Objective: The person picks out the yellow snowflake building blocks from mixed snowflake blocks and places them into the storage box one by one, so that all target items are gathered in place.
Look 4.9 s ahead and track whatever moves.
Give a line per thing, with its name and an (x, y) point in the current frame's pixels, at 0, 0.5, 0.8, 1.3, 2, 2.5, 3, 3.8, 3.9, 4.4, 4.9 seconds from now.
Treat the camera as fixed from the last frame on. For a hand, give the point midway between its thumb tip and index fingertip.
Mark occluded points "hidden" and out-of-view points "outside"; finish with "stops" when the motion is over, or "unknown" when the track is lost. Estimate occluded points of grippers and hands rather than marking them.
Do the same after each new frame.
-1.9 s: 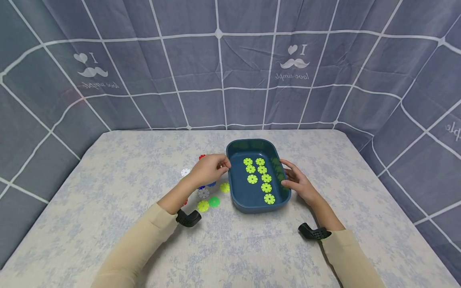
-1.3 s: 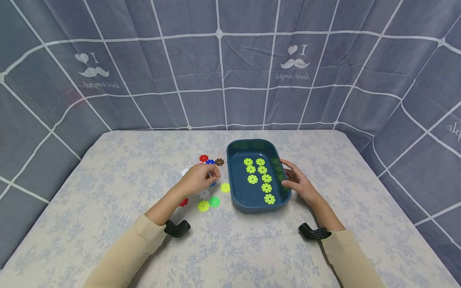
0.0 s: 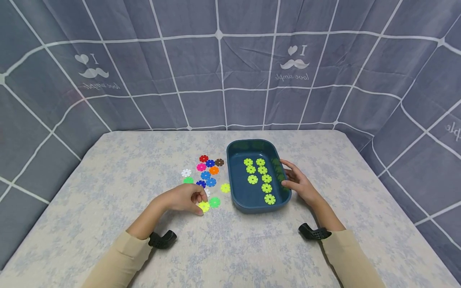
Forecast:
yellow snowflake block: (204, 206) (204, 206) (204, 205) (202, 204) (204, 197) (213, 189) (227, 183) (244, 181) (245, 180) (252, 179) (256, 185)
left hand: (200, 209) (200, 208) (199, 205) (199, 201) (201, 193) (211, 184) (223, 180) (243, 177) (245, 176) (251, 176) (256, 183)

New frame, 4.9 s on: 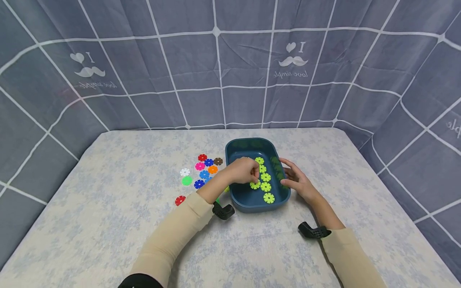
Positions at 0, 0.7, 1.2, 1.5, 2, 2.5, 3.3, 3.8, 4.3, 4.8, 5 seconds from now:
left hand: (255, 181) (253, 188) (252, 187) (252, 186) (250, 179) (237, 174) (220, 173) (217, 181) (221, 187) stops

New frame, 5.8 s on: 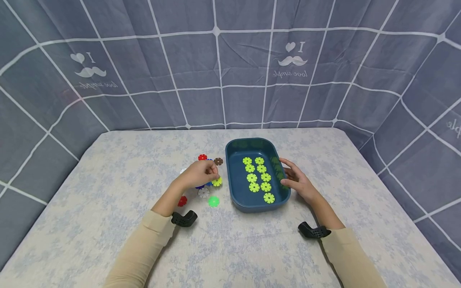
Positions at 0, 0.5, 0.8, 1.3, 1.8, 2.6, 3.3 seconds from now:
yellow snowflake block: (217, 182) (215, 172) (219, 169) (228, 166) (241, 174) (257, 184) (257, 196)
left hand: (215, 177) (213, 169) (216, 165) (226, 163) (240, 170) (256, 185) (257, 195)

